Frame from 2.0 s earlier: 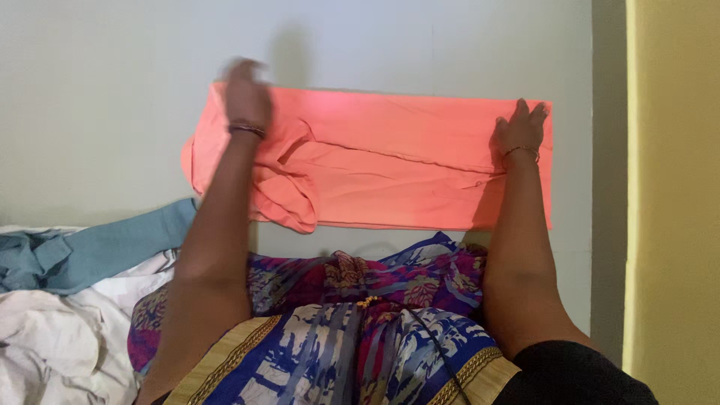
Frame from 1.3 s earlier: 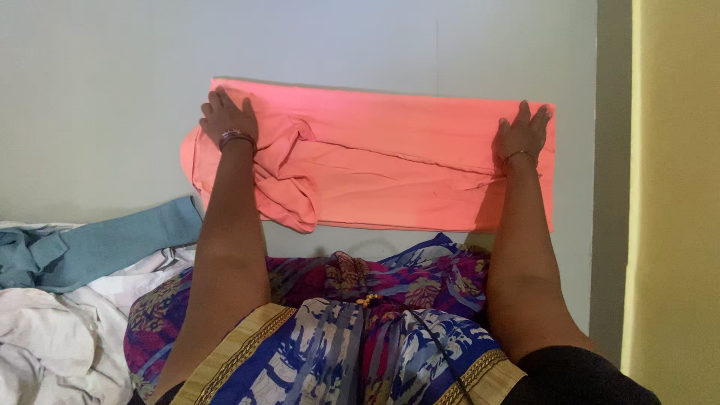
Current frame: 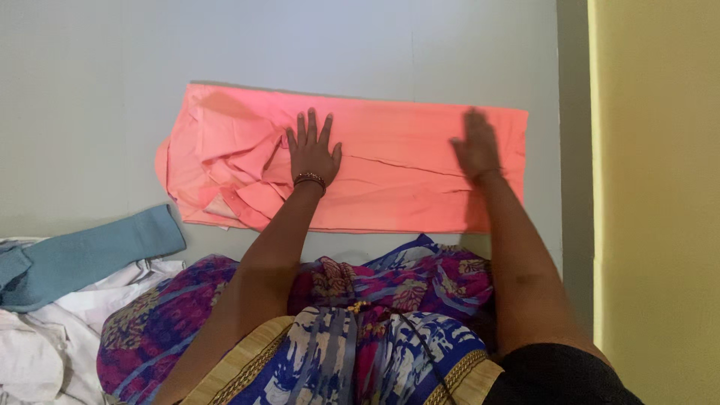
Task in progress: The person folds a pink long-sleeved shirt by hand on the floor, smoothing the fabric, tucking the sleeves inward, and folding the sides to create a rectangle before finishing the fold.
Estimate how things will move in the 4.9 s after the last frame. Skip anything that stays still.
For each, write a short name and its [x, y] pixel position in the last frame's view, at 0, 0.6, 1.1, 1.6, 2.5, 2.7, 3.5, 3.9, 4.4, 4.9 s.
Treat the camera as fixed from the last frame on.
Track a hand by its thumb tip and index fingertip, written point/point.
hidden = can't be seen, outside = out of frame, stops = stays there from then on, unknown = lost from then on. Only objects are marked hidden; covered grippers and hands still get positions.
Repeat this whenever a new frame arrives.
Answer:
left hand: [338, 143]/[328, 111] [339, 143]/[327, 113] [333, 145]/[322, 115] [251, 108]/[214, 90] [222, 104]/[187, 87] [221, 106]/[187, 88] [217, 105]/[183, 86] [218, 104]/[184, 87] [218, 101]/[183, 83] [215, 100]/[181, 81]
right hand: [451, 139]/[468, 110] [400, 144]/[400, 114] [407, 148]/[410, 124] [410, 148]/[412, 125] [317, 138]/[317, 117] [247, 134]/[242, 107] [374, 146]/[380, 113] [453, 136]/[471, 106] [373, 137]/[389, 104] [406, 161]/[419, 127]

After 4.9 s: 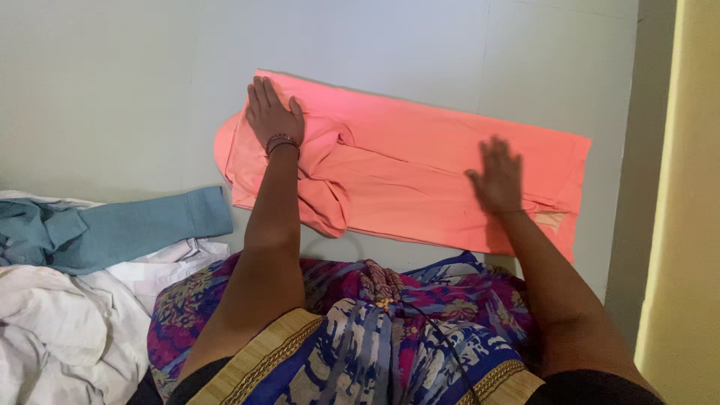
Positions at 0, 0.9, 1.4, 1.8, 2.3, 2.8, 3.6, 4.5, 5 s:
left hand: [292, 98]/[263, 77] [415, 182]/[417, 152] [411, 181]/[415, 153] [399, 180]/[403, 153] [389, 177]/[390, 152] [406, 242]/[406, 213] [388, 237]/[389, 218] [386, 195]/[382, 163] [384, 198]/[385, 162]
right hand: [464, 173]/[480, 142] [475, 167]/[497, 143] [512, 155]/[531, 136] [535, 317]/[528, 305] outside outside [479, 225]/[487, 223] [445, 169]/[452, 145] [481, 149]/[497, 140]

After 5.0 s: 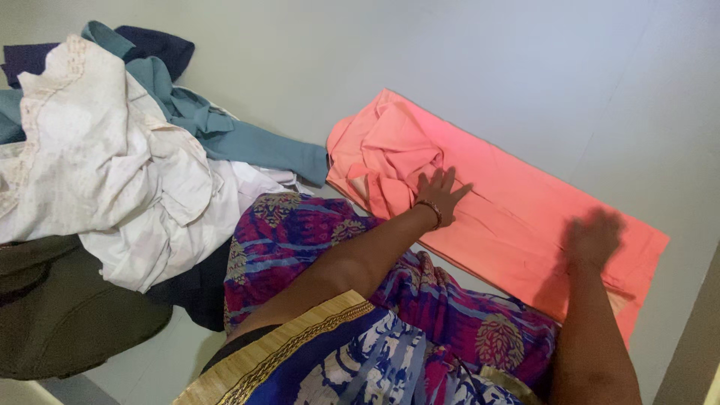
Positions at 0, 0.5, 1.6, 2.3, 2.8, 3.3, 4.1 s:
left hand: [451, 219]/[468, 186] [454, 219]/[469, 188] [426, 129]/[420, 119] [374, 122]/[369, 114] [410, 125]/[397, 103] [406, 104]/[386, 80] [450, 147]/[440, 117]
right hand: [571, 215]/[592, 214] [554, 211]/[581, 195] [508, 196]/[524, 174] [508, 195]/[524, 171] [509, 196]/[525, 174] [511, 197]/[527, 175] [488, 191]/[510, 166]

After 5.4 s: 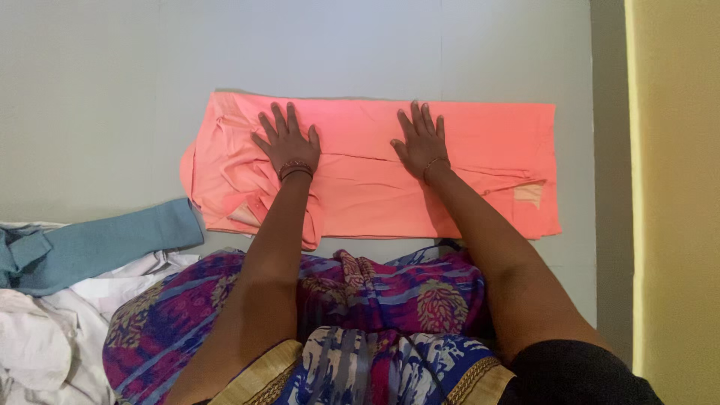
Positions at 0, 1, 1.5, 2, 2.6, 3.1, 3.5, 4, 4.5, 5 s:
left hand: [313, 126]/[287, 102] [314, 126]/[289, 102] [300, 104]/[262, 94] [273, 83]/[228, 66] [268, 94]/[222, 84] [304, 105]/[269, 83] [303, 106]/[268, 86] [298, 107]/[266, 86] [299, 110]/[267, 89] [297, 112]/[270, 92]
right hand: [395, 141]/[406, 109] [380, 146]/[386, 118] [387, 141]/[389, 118] [390, 141]/[390, 119] [389, 137]/[388, 119] [390, 135]/[390, 116] [386, 130]/[385, 108] [360, 140]/[367, 105] [492, 124]/[515, 103] [400, 179]/[401, 147]

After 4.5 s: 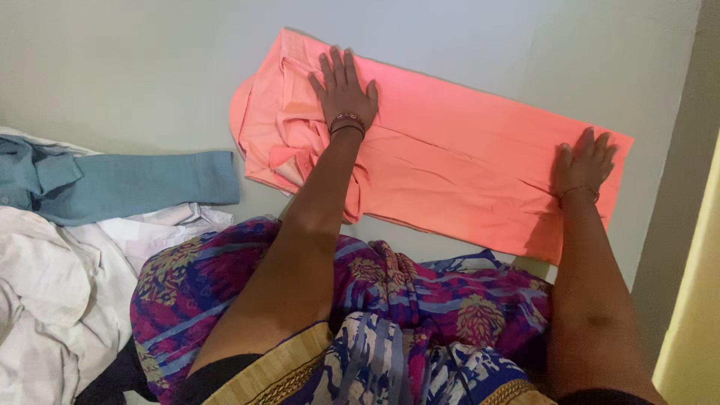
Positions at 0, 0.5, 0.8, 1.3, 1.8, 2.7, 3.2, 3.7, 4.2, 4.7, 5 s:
pink long-sleeved shirt: [432, 151] [432, 151] [432, 151] [432, 151] [427, 148] [420, 163] [421, 155] [421, 163] [421, 160] [427, 152] [422, 152]
left hand: [372, 82]/[344, 50] [367, 83]/[344, 55] [335, 50]/[328, 42] [299, 206]/[287, 182] [320, 171]/[318, 156] [374, 195]/[386, 193] [336, 163]/[336, 153] [373, 158]/[360, 157] [398, 207]/[405, 200] [404, 240]/[416, 211] [395, 190]/[400, 184]
right hand: [562, 147]/[593, 130] [458, 181]/[467, 148] [458, 182]/[467, 150] [453, 173]/[460, 145] [367, 230]/[356, 214] [386, 202]/[392, 177] [392, 183]/[397, 179] [426, 178]/[432, 172] [458, 163]/[430, 166] [418, 191]/[435, 195] [427, 178]/[438, 178]

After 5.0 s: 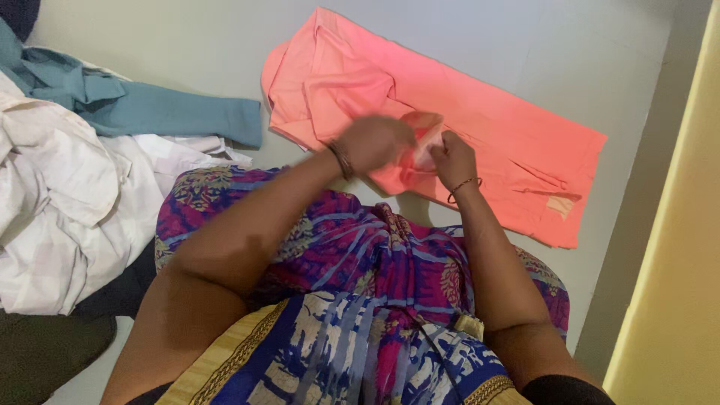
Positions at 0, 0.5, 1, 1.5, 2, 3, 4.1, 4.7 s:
pink long-sleeved shirt: [430, 127] [429, 124] [426, 120] [435, 134] [449, 138] [434, 140] [440, 138] [437, 135]
left hand: [402, 148]/[407, 144] [341, 109]/[354, 103] [333, 111]/[346, 101] [319, 109]/[343, 74] [325, 122]/[336, 94] [345, 40]/[336, 33] [352, 4]/outside [342, 1]/outside
right hand: [432, 148]/[442, 150] [542, 127]/[543, 118] [498, 133]/[506, 142] [488, 235]/[486, 225] [382, 287]/[378, 275] [585, 159]/[585, 152] [610, 150]/[610, 146] [594, 160]/[606, 162]

